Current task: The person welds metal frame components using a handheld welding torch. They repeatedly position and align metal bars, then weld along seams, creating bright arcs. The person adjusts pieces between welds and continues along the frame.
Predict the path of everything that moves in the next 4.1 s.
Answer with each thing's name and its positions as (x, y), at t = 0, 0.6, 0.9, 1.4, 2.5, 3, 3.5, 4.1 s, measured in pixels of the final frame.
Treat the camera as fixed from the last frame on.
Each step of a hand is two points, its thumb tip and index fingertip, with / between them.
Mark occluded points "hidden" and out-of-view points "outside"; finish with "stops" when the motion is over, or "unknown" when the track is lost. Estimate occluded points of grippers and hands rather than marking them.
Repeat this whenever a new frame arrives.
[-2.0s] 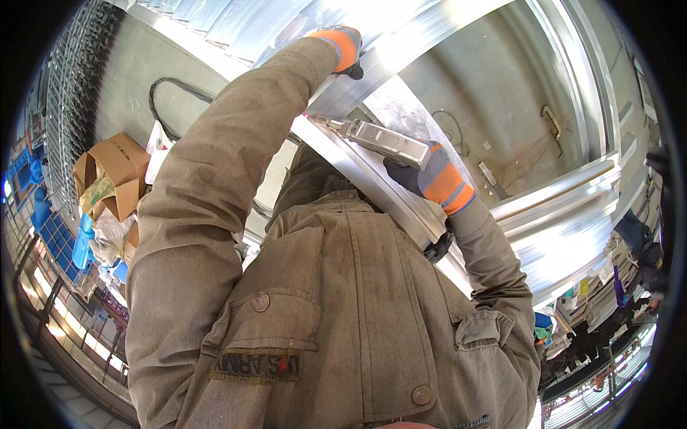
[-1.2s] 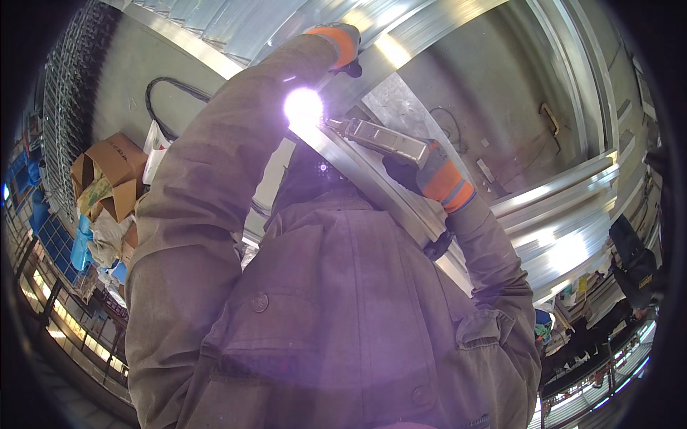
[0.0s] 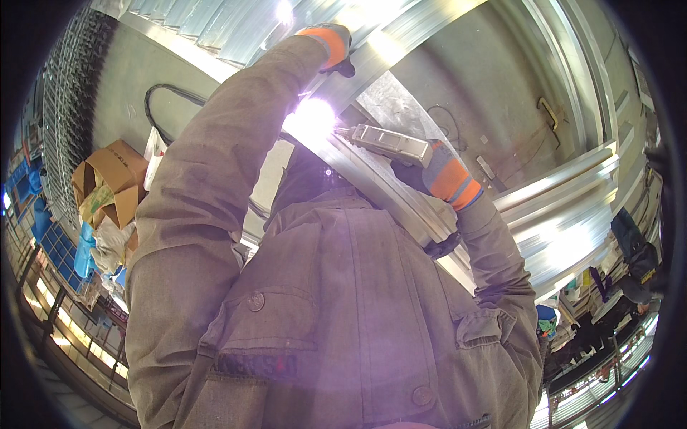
handheld welding torch: (390, 145) (483, 186) (488, 200) (492, 190) stops
aluminium slat: hidden hidden hidden (549, 207) (580, 197) (466, 46) (467, 74) (456, 59)
aluminium slat: hidden hidden hidden hidden (581, 199) (469, 46) outside (342, 8)
left hand: (345, 72)/(331, 61) (343, 71)/(328, 56) (334, 63)/(315, 54) (329, 66)/(309, 57) (356, 67)/(340, 50) (408, 129)/(413, 94) (297, 41)/(301, 23) (378, 111)/(370, 101)
right hand: (404, 167)/(396, 151) (451, 200)/(465, 174) (465, 197)/(479, 197) (471, 182)/(481, 187) (495, 231)/(518, 239) (367, 139)/(406, 117) (376, 133)/(407, 130) (357, 117)/(400, 121)

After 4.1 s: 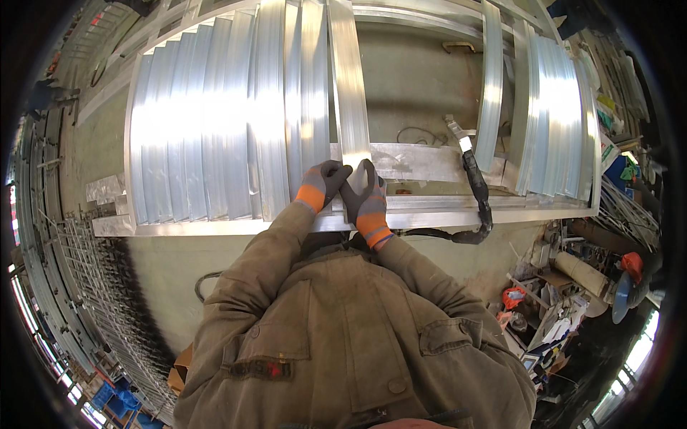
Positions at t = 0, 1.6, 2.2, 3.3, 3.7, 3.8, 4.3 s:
aluminium slat: (350, 97) (349, 124) (346, 127) stops
left hand: (348, 169)/(342, 169) (345, 165)/(335, 170) (340, 167)/(331, 170) (338, 172)/(323, 174) (336, 171)/(322, 172) (335, 171)/(322, 174) (334, 171)/(317, 175)
right hand: (340, 183)/(367, 162) (365, 201)/(369, 204) (358, 198)/(365, 203) (372, 195)/(375, 192) (478, 172)/(494, 156) (469, 175)/(483, 158) (457, 159)/(464, 148)

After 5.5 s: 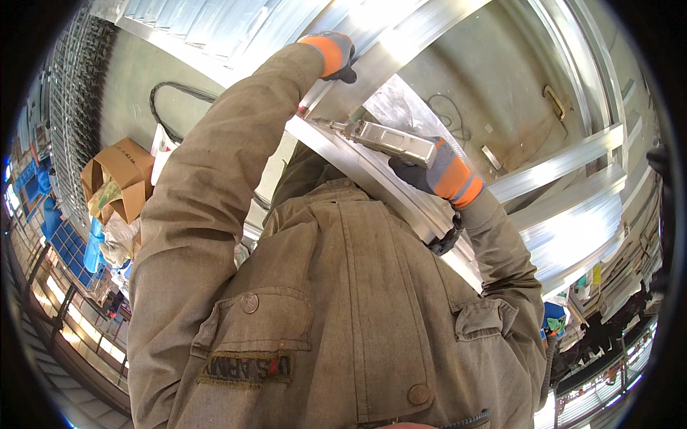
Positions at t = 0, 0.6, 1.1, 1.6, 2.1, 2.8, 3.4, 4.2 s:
left hand: (352, 78)/(334, 72) (352, 78)/(335, 71) (348, 77)/(335, 69) (349, 76)/(334, 69) (348, 77)/(333, 70) (336, 71)/(324, 67) (201, 85)/(217, 80) (216, 84)/(238, 81)

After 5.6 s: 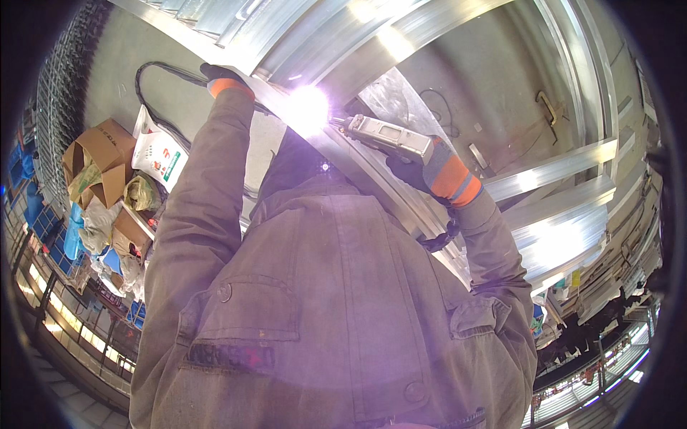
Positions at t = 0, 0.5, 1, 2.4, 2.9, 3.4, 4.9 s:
left hand: (220, 71)/(216, 56) (208, 74)/(213, 58) (218, 68)/(218, 57) (211, 62)/(224, 52) (210, 62)/(223, 51) (209, 63)/(222, 55) (205, 71)/(218, 55)

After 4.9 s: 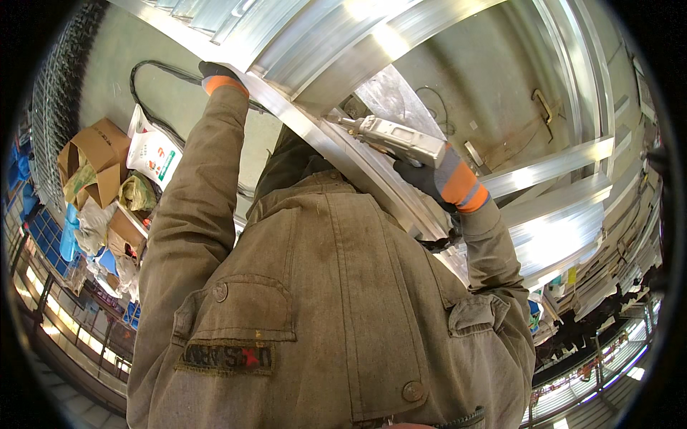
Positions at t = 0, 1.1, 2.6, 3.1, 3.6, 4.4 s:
handheld welding torch: (400, 140) (457, 195) (375, 108) (361, 98) stops
left hand: (201, 69)/(214, 52) (295, 26)/outside (154, 3)/(139, 30) (162, 15)/(143, 38) (167, 19)/(147, 38) (174, 23)/(154, 35)
right hand: (400, 166)/(396, 142) (443, 201)/(455, 201) (364, 139)/(360, 122) (355, 126)/(347, 108) stops

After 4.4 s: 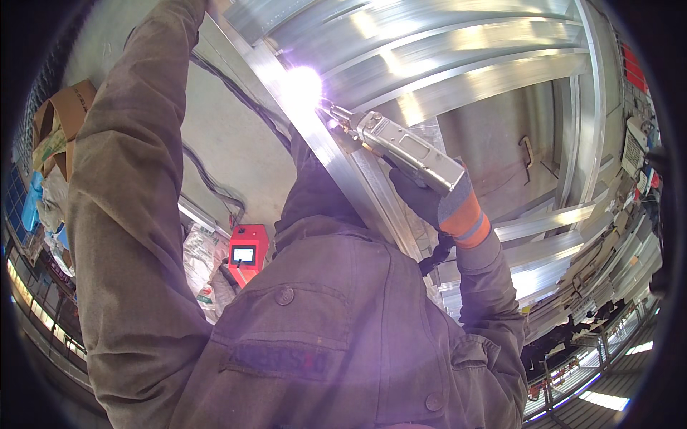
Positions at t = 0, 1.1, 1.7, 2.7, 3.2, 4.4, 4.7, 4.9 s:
handheld welding torch: (409, 151) (411, 157) (411, 161) (403, 156) (437, 178) (418, 195) stops
right hand: (396, 181)/(393, 156) (402, 188)/(398, 168) (399, 191)/(398, 165) (397, 191)/(394, 160) (416, 210)/(420, 178) (407, 224)/(406, 196) (412, 230)/(407, 202) (407, 226)/(406, 200)

